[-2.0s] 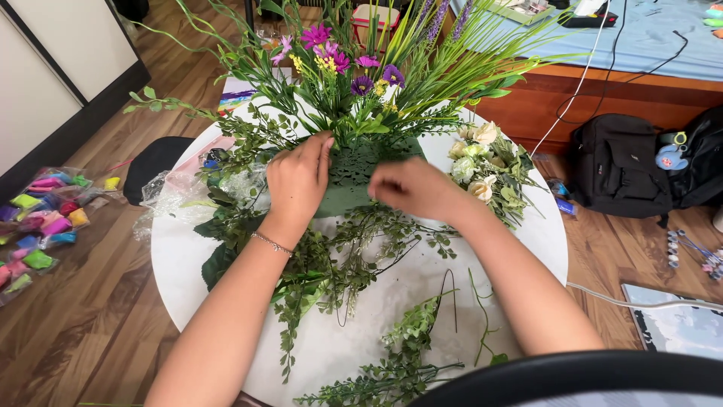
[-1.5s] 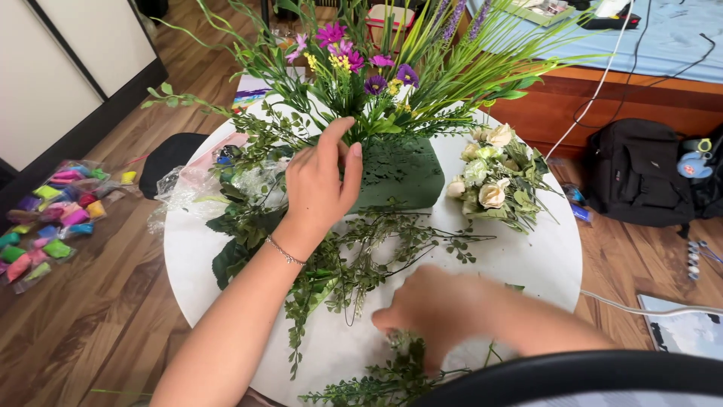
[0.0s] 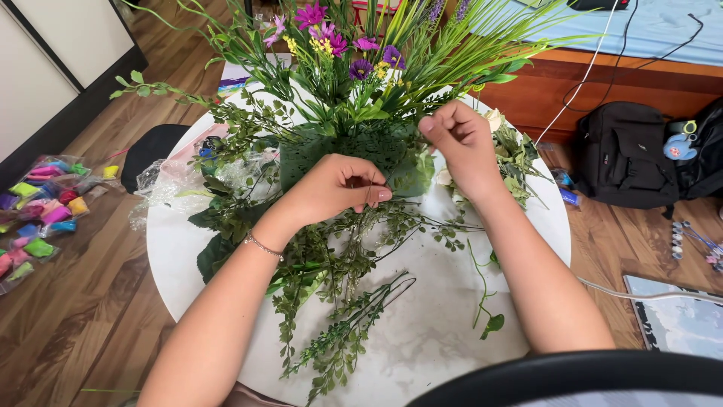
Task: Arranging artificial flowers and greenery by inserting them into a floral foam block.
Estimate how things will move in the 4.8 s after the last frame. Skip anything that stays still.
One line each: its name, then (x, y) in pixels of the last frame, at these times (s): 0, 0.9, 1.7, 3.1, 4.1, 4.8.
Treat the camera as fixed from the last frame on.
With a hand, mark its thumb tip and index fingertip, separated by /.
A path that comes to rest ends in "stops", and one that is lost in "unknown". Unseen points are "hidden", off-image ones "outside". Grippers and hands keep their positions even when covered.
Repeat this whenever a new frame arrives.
pale green fern sprig: (423, 165) (378, 228) stops
small-leaf greenery sprig: (412, 141) (384, 149) (333, 106) (286, 92) (195, 48) (265, 72)
left hand: (387, 194)/(386, 196) (361, 180)/(365, 176) (360, 156)/(350, 151) (373, 154)/(368, 149) (287, 108)/(284, 112) (312, 130)/(310, 134)
right hand: (424, 120)/(431, 130) (392, 183)/(388, 185) (368, 182)/(364, 175) (381, 155)/(378, 159) (373, 173)/(368, 160) (373, 179)/(370, 161)

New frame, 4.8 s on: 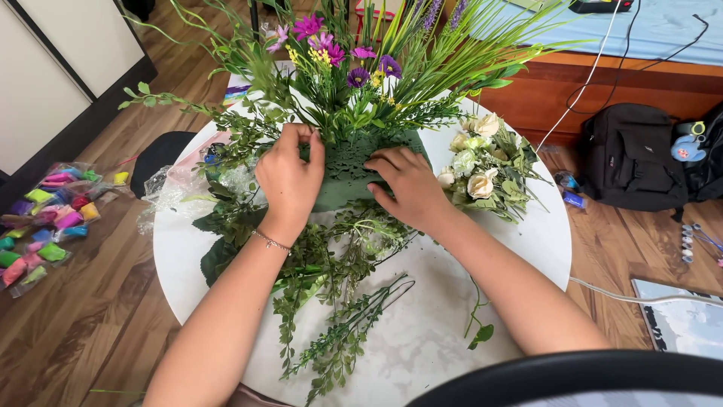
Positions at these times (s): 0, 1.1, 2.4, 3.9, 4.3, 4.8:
small-leaf greenery sprig: (265, 81) (274, 86) (265, 92) (283, 90) stops
left hand: (311, 137)/(310, 140) (323, 138)/(321, 142) (317, 137)/(316, 142) (328, 144)/(325, 150) (328, 144)/(324, 153) (340, 131)/(325, 145)
right hand: (372, 183)/(369, 166) (370, 186)/(367, 167) (369, 188)/(366, 166) (367, 191)/(365, 167) (367, 191)/(364, 168) (377, 176)/(392, 187)

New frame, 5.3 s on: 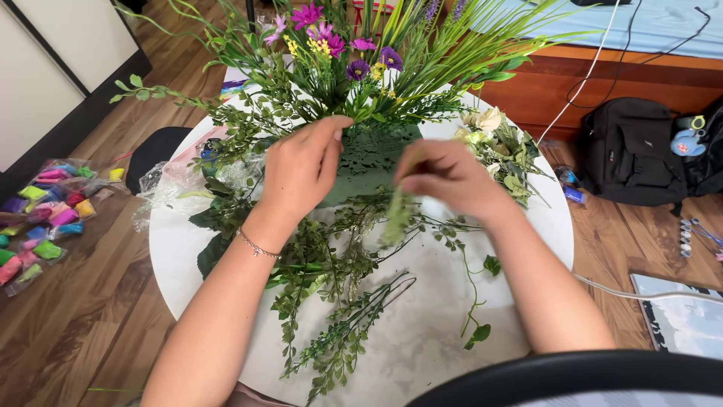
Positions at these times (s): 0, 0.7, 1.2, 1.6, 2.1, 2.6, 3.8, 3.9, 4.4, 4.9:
pale green fern sprig: (396, 213) (439, 247) (439, 247) (439, 247) (439, 247) (439, 247) hidden hidden hidden hidden
long trailing small-leaf sprig: (291, 289) (305, 280) (313, 273) (378, 170) (421, 124) (381, 135) (410, 186) (398, 186) (407, 196) (360, 151)
dark green narrow sprig: (336, 328) (336, 328) (330, 339) (358, 298) (384, 277) (417, 256) (446, 243) stops
olive leafy sprig: (338, 354) (338, 354) (342, 355) (361, 318) (384, 305) (401, 279) (433, 271) stops
branching small-leaf sprig: (348, 263) hidden hidden (364, 255) (355, 272) stops
bright green broad-leaf sprig: (296, 275) (289, 276) (293, 287) (302, 309) stops
left hand: (331, 134)/(349, 124) (319, 128)/(332, 121) (310, 125)/(326, 119) (348, 151)/(365, 157) (375, 213)/(367, 216) (366, 162)/(370, 164) (369, 237)/(397, 151) (379, 221)/(400, 148) (343, 227)/(386, 165) (364, 172)/(369, 149)
right hand: (398, 181)/(392, 183) (323, 296)/(303, 298) (324, 284)/(308, 285) (423, 129)/(405, 129) (471, 106)/(451, 108) (396, 172)/(415, 96) (387, 182)/(376, 187) (387, 177)/(372, 177) (429, 159)/(420, 170) (382, 183)/(378, 192)

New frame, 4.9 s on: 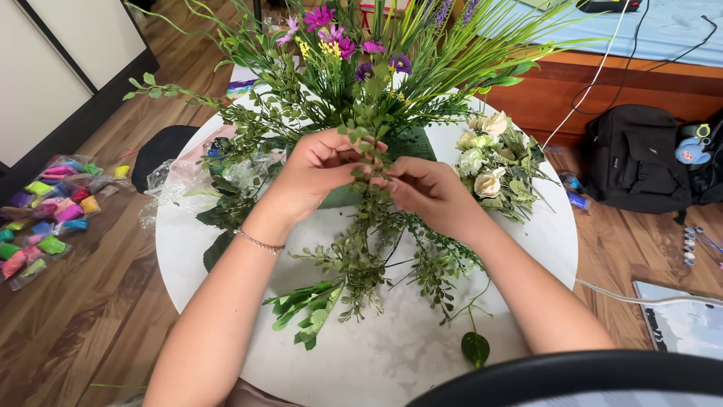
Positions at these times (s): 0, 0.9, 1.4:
long trailing small-leaf sprig: (368, 153) (501, 89) (541, 87)
left hand: (372, 173)/(378, 150) (400, 203)/(404, 203) (383, 247)/(393, 225)
right hand: (390, 184)/(385, 194) (487, 119)/(474, 124) (557, 97)/(547, 101)

